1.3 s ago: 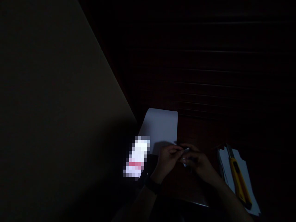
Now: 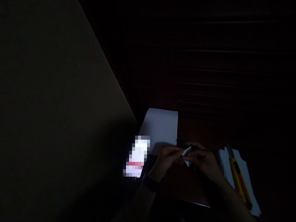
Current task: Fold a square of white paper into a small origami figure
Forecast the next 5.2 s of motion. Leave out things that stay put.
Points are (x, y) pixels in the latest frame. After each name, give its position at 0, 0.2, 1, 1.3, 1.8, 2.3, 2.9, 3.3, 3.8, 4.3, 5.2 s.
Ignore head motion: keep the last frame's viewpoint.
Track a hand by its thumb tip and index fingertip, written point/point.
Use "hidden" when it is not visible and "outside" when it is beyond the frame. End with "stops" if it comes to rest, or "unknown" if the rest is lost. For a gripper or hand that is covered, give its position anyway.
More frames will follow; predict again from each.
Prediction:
small folded white origami paper: (186, 156) (186, 155) (185, 154) (185, 154) (185, 154) (186, 153) (188, 156) (188, 160) (188, 164) (189, 166) (186, 151)
left hand: (183, 151)/(185, 151) (184, 151)/(187, 152) (183, 149)/(186, 152) (183, 150)/(186, 151) (182, 150)/(185, 151) (180, 149)/(183, 151) (183, 152)/(187, 154) (183, 156)/(189, 158) (185, 158)/(190, 160) (189, 158)/(191, 159) (178, 145)/(178, 152)
right hand: (187, 158)/(187, 156) (187, 155)/(186, 156) (187, 153)/(187, 153) (186, 155)/(186, 154) (186, 155)/(184, 153) (186, 154)/(189, 141) (185, 158)/(184, 148) (186, 161)/(184, 149) (185, 162)/(183, 151) (185, 166)/(183, 152) (195, 152)/(193, 140)

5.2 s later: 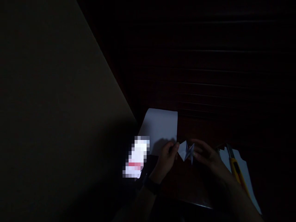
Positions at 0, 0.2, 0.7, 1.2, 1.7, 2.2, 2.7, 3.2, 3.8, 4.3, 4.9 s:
small folded white origami paper: (186, 151) (186, 152) (186, 154) (184, 155) (184, 158) (181, 154) (181, 157) (182, 157) (184, 159) (185, 161) (184, 158)
left hand: (178, 146)/(178, 153) (180, 146)/(180, 152) (183, 150)/(183, 150) (185, 151)/(185, 149) (183, 150)/(184, 151) (180, 147)/(180, 142) (182, 151)/(180, 149) (181, 150)/(181, 147) (185, 154)/(186, 151) (186, 156)/(186, 151) (188, 156)/(187, 151)
right hand: (195, 153)/(193, 141) (188, 155)/(188, 142) (189, 152)/(187, 145) (190, 149)/(187, 145) (189, 155)/(189, 153) (188, 158)/(184, 151) (186, 159)/(184, 158) (188, 156)/(186, 155) (189, 153)/(187, 154) (188, 151)/(187, 152) (188, 150)/(188, 151)

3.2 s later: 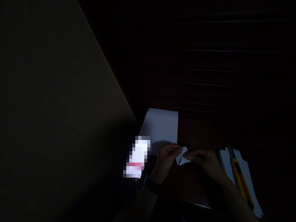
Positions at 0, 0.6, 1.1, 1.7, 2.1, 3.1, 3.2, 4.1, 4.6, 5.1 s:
small folded white origami paper: (183, 157) (185, 159) (186, 161) (184, 158) (184, 157) (186, 161) (186, 161) (185, 163) stops
left hand: (182, 149)/(182, 147) (186, 154)/(187, 151) (187, 156)/(187, 151) (189, 156)/(188, 151) (187, 156)/(186, 150) (186, 156)/(185, 150) (186, 157)/(186, 150) (189, 161)/(184, 152) (185, 152)/(186, 151) (186, 155)/(189, 157)
right hand: (188, 156)/(186, 155) (190, 153)/(187, 154) (188, 151)/(188, 152) (188, 150)/(189, 151) (189, 150)/(190, 150) (189, 150)/(189, 149) (189, 151)/(189, 150) (187, 153)/(187, 153) (187, 152)/(189, 150) (189, 155)/(190, 154)

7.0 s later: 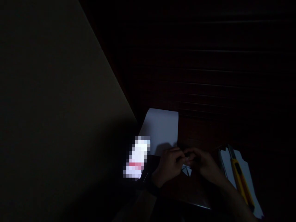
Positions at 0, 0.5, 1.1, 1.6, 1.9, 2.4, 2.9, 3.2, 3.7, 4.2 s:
small folded white origami paper: (186, 168) (184, 153) (184, 159) (185, 158) (184, 155) (185, 157) (185, 158) (185, 158) (187, 153) (188, 153)
left hand: (186, 157)/(187, 163) (178, 146)/(180, 148) (181, 149)/(182, 154) (182, 150)/(183, 154) (180, 148)/(181, 152) (180, 148)/(180, 153) (183, 150)/(184, 154) stops
right hand: (188, 161)/(185, 153) (185, 158)/(181, 148) (184, 161)/(180, 154) (183, 161)/(180, 158) (182, 161)/(181, 161) (184, 165)/(182, 155) (184, 163)/(182, 159) (184, 161)/(183, 160) (187, 154)/(185, 154) (186, 153)/(185, 149)

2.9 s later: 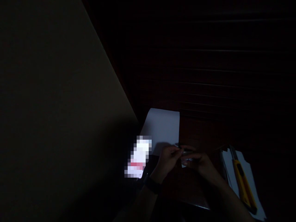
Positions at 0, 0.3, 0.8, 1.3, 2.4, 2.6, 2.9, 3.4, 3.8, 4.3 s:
small folded white origami paper: (186, 158) (186, 158) (188, 153) (188, 153) (191, 155) (191, 155) (190, 155) (192, 158) (191, 157) (192, 160)
left hand: (183, 150)/(185, 154) (184, 150)/(185, 154) (182, 148)/(186, 153) (183, 149)/(186, 153) (184, 152)/(187, 153) (184, 152)/(188, 153) (184, 154)/(191, 155) (186, 158)/(195, 159) (185, 156)/(192, 159) (189, 157)/(189, 162)
right hand: (185, 163)/(182, 159) (185, 161)/(184, 160) (187, 154)/(185, 154) (187, 153)/(185, 149) (189, 155)/(194, 157) (190, 155)/(196, 155) (186, 161)/(187, 142) (187, 162)/(185, 148) (186, 162)/(185, 150) (187, 164)/(186, 150)

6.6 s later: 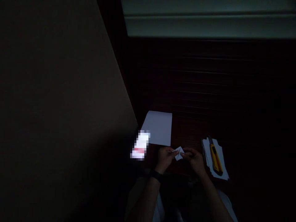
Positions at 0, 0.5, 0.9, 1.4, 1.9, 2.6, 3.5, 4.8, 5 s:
small folded white origami paper: (179, 153) (177, 151) (173, 147) (170, 134) (170, 131) (174, 131) stops
left hand: (178, 151)/(176, 154) (174, 148)/(174, 152) (172, 147)/(172, 143) (169, 133)/(169, 128) (170, 132)/(171, 130) (175, 133)/(176, 132) (175, 133)/(175, 133) (175, 132)/(173, 132) (175, 132)/(172, 131)
right hand: (183, 153)/(183, 150) (180, 152)/(181, 148) (179, 149)/(179, 144) (175, 140)/(174, 135) (176, 135)/(174, 130) (178, 133)/(176, 133) (177, 132)/(174, 133) (177, 131)/(177, 132) (177, 130)/(177, 131)

